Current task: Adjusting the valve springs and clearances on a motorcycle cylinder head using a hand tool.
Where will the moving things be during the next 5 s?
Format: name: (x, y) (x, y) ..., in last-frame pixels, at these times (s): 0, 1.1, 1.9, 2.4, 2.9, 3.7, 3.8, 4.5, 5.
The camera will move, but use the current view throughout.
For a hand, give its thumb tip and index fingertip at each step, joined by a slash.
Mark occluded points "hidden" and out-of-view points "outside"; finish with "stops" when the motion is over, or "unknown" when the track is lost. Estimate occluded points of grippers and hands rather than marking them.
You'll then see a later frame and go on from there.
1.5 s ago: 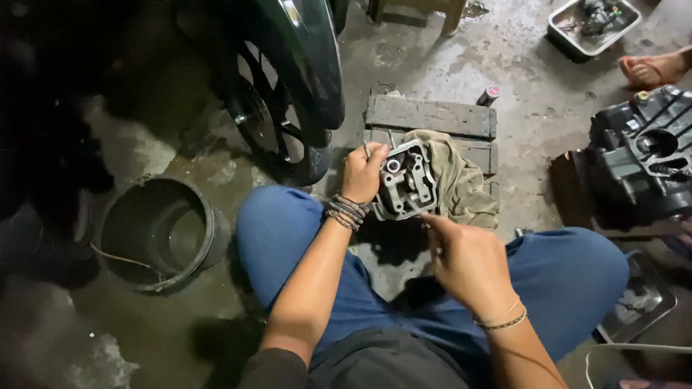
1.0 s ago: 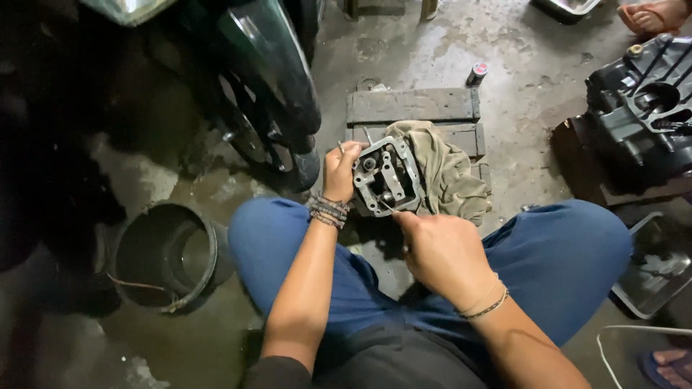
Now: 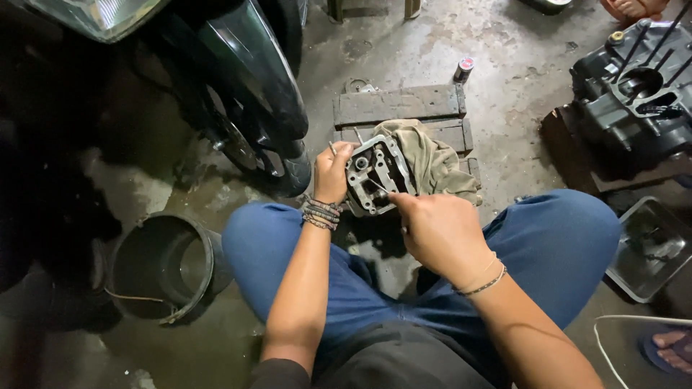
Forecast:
right hand: (411, 230)/(404, 211) (409, 222)/(401, 212) (415, 222)/(411, 215) (411, 221)/(412, 215) (419, 220)/(414, 211) (416, 205)/(415, 203) (416, 209)/(415, 204) (415, 218)/(412, 213) (409, 216)/(409, 206)

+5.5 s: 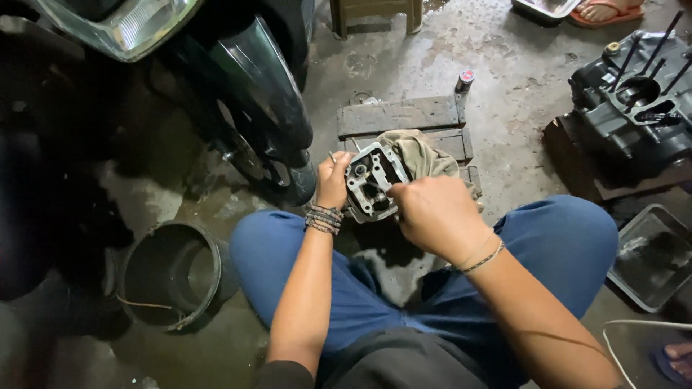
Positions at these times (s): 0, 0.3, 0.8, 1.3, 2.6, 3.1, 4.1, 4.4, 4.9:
metal T-handle hand tool: (387, 193) (387, 200) (425, 235) (402, 231) (409, 238) (405, 236) (396, 227) (401, 231) (398, 223)
left hand: (348, 155)/(358, 159) (351, 158)/(361, 160) (343, 161)/(357, 158) (342, 160)/(352, 157) (341, 159)/(355, 160) (338, 155)/(346, 159) (333, 167)/(346, 163) (334, 168)/(347, 163) (334, 160)/(345, 165)
right hand: (412, 215)/(410, 206) (413, 226)/(410, 214) (460, 267)/(433, 239) (415, 244)/(400, 232) (430, 265)/(414, 242) (420, 254)/(403, 235) (407, 248)/(397, 226) (413, 252)/(401, 232) (406, 238)/(392, 217)

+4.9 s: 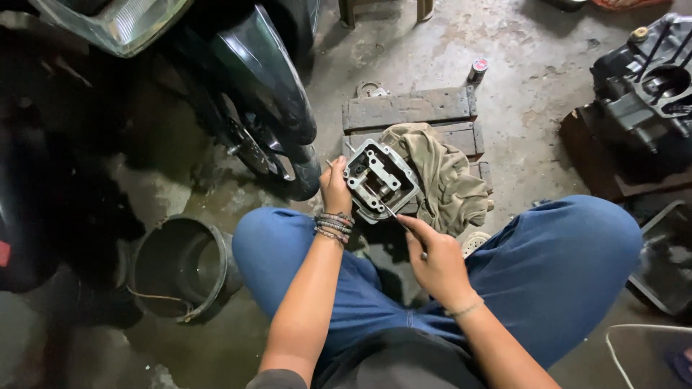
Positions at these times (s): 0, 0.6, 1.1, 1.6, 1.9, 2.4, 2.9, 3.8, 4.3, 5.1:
metal T-handle hand tool: (404, 225) (401, 231) (403, 228) (400, 229) (407, 233) (423, 217) (422, 212) (430, 215) (427, 215) (422, 222)
right hand: (412, 240)/(397, 219) (415, 253)/(399, 229) (415, 248)/(400, 225) (414, 255)/(403, 227) (420, 256)/(409, 232) (439, 233)/(417, 217) (438, 224)/(417, 208) (447, 230)/(431, 215) (444, 229)/(425, 214) (436, 242)/(422, 222)

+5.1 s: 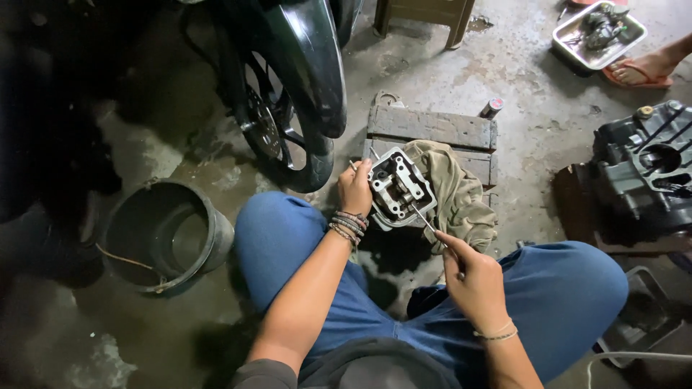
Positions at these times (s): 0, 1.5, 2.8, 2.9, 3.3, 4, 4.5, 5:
metal T-handle hand tool: (438, 234) (439, 241) (444, 233) (445, 230) (454, 224) (460, 219) (461, 220) (457, 224)
left hand: (365, 164)/(374, 170) (372, 161)/(382, 165) (381, 163)/(390, 166) (382, 163)/(391, 165) (375, 161)/(383, 168) stops
right hand: (448, 256)/(438, 235) (461, 274)/(445, 247) (461, 253)/(459, 249) (464, 254)/(461, 248) (458, 232)/(458, 222) (433, 216)/(425, 215) (424, 217)/(423, 218) (425, 216)/(422, 219)

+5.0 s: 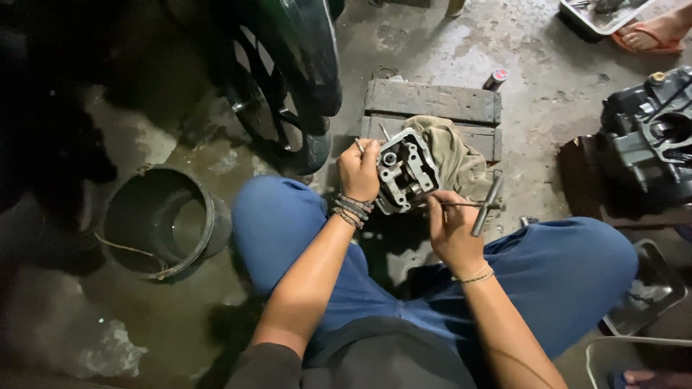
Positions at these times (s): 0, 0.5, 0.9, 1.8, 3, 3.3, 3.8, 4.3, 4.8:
metal T-handle hand tool: (464, 204) (464, 210) (479, 207) (463, 211) (468, 209) (471, 209) (460, 208) (475, 205) (479, 202)
right hand: (430, 197)/(427, 200) (435, 196)/(434, 199) (444, 197)/(438, 200) (427, 200)/(422, 201) (430, 199)/(427, 207) (434, 195)/(426, 203) (426, 198)/(423, 203) (440, 192)/(431, 196) (442, 190)/(431, 192)

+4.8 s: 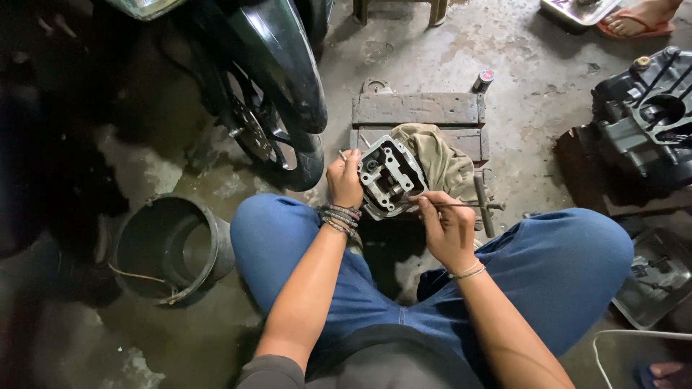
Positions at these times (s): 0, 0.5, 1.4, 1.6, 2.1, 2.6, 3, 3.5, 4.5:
metal T-handle hand tool: (460, 205) (444, 210) (443, 220) (452, 225) (446, 219) (461, 221) (448, 236) (442, 235) (459, 216)
right hand: (423, 197)/(412, 200) (409, 199)/(401, 199) (416, 201)/(410, 205) (417, 204)/(408, 205) (413, 205)/(405, 205) (424, 207)/(412, 204) (407, 211)/(399, 210) (404, 212)/(399, 212) (424, 198)/(412, 200)

